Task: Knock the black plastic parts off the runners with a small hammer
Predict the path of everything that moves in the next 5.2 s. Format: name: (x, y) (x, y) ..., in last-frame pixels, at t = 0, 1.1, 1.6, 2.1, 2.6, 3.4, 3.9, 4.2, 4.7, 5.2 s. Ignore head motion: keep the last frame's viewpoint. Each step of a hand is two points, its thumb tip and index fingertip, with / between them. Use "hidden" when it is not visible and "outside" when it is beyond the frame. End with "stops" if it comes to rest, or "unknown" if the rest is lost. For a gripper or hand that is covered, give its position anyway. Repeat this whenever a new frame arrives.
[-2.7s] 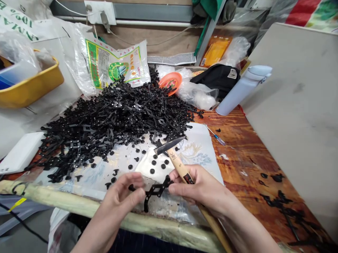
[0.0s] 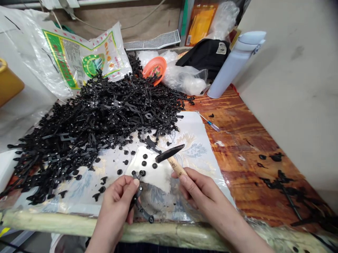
small hammer with wooden handle: (181, 173) (161, 177) (180, 167) (175, 184) (174, 185) (161, 167) (167, 158) (164, 161) (177, 175) (174, 180)
black plastic scissor linkage: (137, 197) (136, 199) (132, 197) (124, 176) (124, 173) (121, 172) (119, 171) (119, 171) (128, 174) (138, 168)
left hand: (140, 177)/(137, 192) (138, 179)/(134, 191) (137, 181)/(134, 190) (139, 167)/(135, 173) (139, 167)/(135, 172) (139, 168)/(131, 172) (137, 168)/(129, 170) (138, 169)/(131, 171) (130, 155)/(131, 164) (134, 190)/(130, 202)
right hand: (180, 175)/(184, 193) (171, 189)/(156, 170) (184, 171)/(172, 156) (189, 193)/(171, 176) (189, 194)/(171, 178) (173, 175)/(157, 160) (171, 168)/(156, 152) (168, 171)/(154, 155) (157, 189)/(157, 180) (152, 192)/(157, 185)

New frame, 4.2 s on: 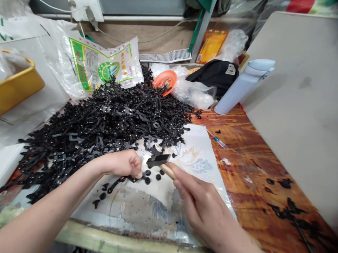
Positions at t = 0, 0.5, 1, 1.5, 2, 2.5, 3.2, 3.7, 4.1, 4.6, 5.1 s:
small hammer with wooden handle: (171, 174) (185, 191) (183, 197) (192, 189) (182, 199) (183, 199) (174, 186) (181, 181) (184, 198) (177, 198) (177, 198)
black plastic scissor linkage: (125, 179) (136, 184) (146, 179) (140, 206) (143, 203) (147, 203) (144, 203) (143, 201) (134, 182) (139, 178) (141, 177)
left hand: (143, 178)/(136, 180) (140, 165)/(139, 174) (140, 202)/(133, 214) (158, 191)/(147, 205) (154, 182)/(143, 191) (157, 184)/(146, 191) (155, 182)/(142, 192) (155, 180)/(141, 190) (143, 175)/(135, 189) (147, 174)/(136, 183) (147, 173)/(137, 180)
right hand: (175, 186)/(161, 166) (165, 204)/(163, 193) (160, 207)/(164, 199) (173, 197)/(174, 192) (189, 212)/(179, 206) (188, 210)/(182, 212) (188, 197)/(173, 175) (187, 196)/(172, 174) (193, 206)/(178, 187) (193, 213)/(175, 192) (193, 215)/(174, 191)

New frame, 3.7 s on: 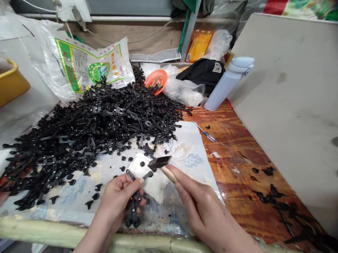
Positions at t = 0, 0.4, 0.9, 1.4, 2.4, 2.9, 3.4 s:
small hammer with wooden handle: (171, 176) (174, 191) (171, 192) (171, 191) (171, 192) (162, 159) (155, 164)
black plastic scissor linkage: (135, 197) (125, 180) (131, 176) (133, 175) (133, 175) (132, 176) (131, 177)
left hand: (146, 177)/(133, 188) (135, 172)/(127, 187) (139, 171)/(128, 180) (139, 170)/(129, 178) (139, 171)/(128, 178) (138, 172)/(127, 177) (137, 176)/(129, 180)
right hand: (176, 189)/(163, 170) (183, 197)/(168, 181) (183, 205)/(166, 187) (184, 207)/(166, 185) (184, 208)/(166, 185) (168, 171)/(153, 152) (167, 172)/(152, 158)

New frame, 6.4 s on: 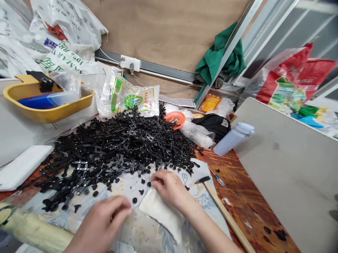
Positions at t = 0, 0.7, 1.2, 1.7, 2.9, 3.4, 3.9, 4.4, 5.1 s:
black plastic scissor linkage: hidden hidden hidden (166, 171) (195, 183) outside (179, 237) (177, 241) outside
left hand: (131, 202)/(134, 208) (135, 189)/(143, 175) (154, 211)/(160, 220) (146, 212)/(148, 196) (161, 208)/(164, 212) (195, 250)/outside (182, 234)/(175, 233) (184, 238)/(182, 236) (187, 235)/outside
right hand: (154, 183)/(152, 183) (145, 183)/(142, 183) (167, 192)/(163, 194) (167, 163)/(166, 163) (203, 189)/(203, 194) (215, 251)/(205, 240) (193, 247)/(180, 240) outside (190, 240)/(185, 236)

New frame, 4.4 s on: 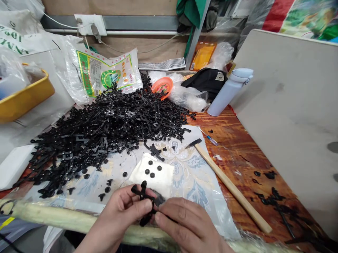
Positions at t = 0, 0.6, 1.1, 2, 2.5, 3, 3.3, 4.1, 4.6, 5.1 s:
small hammer with wooden handle: (228, 183) (228, 183) (228, 183) (228, 183) (211, 162) (191, 174) (192, 176) (179, 176) (170, 177) (176, 185)
black plastic scissor linkage: (148, 204) (156, 212) (157, 204) (163, 197) (154, 190) (148, 183) (150, 184) (151, 185) (149, 185) (140, 183)
left hand: (154, 201)/(156, 198) (162, 196)/(159, 218) unknown
right hand: (171, 229)/(157, 218) (165, 199)/(161, 197) (164, 191)/(160, 190) (166, 190)/(165, 190) (207, 160)/(208, 157) (198, 178)/(195, 186) (196, 181)/(190, 184) (187, 188)/(173, 167) (184, 188)/(169, 170) (190, 196)/(174, 178)

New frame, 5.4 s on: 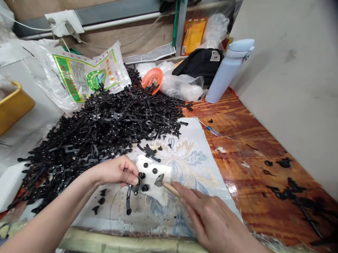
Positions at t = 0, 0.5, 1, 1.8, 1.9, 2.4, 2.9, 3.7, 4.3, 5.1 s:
small hammer with wooden handle: (172, 189) (172, 187) (172, 188) (172, 188) (173, 188) (168, 189) (150, 183) (153, 180) (210, 183) (229, 201)
black plastic scissor linkage: (134, 188) (134, 188) (134, 187) (135, 189) (135, 189) (135, 190) (130, 191) (131, 189) (143, 173) (148, 210)
left hand: (140, 184)/(136, 189) (140, 184)/(135, 188) (139, 181)/(136, 185) (140, 186)/(134, 187) (140, 186)/(134, 188) (139, 185)/(134, 187) (139, 187)/(133, 186) (140, 186)/(134, 186) (138, 166)/(143, 170) (151, 212)/(141, 221)
right hand: (191, 204)/(171, 183) (191, 202)/(171, 182) (190, 203)/(171, 182) (189, 201)/(172, 182) (189, 201)/(173, 182) (186, 200)/(169, 181) (170, 192)/(155, 173) (170, 192)/(155, 172) (186, 176)/(183, 163) (159, 217)/(157, 223)

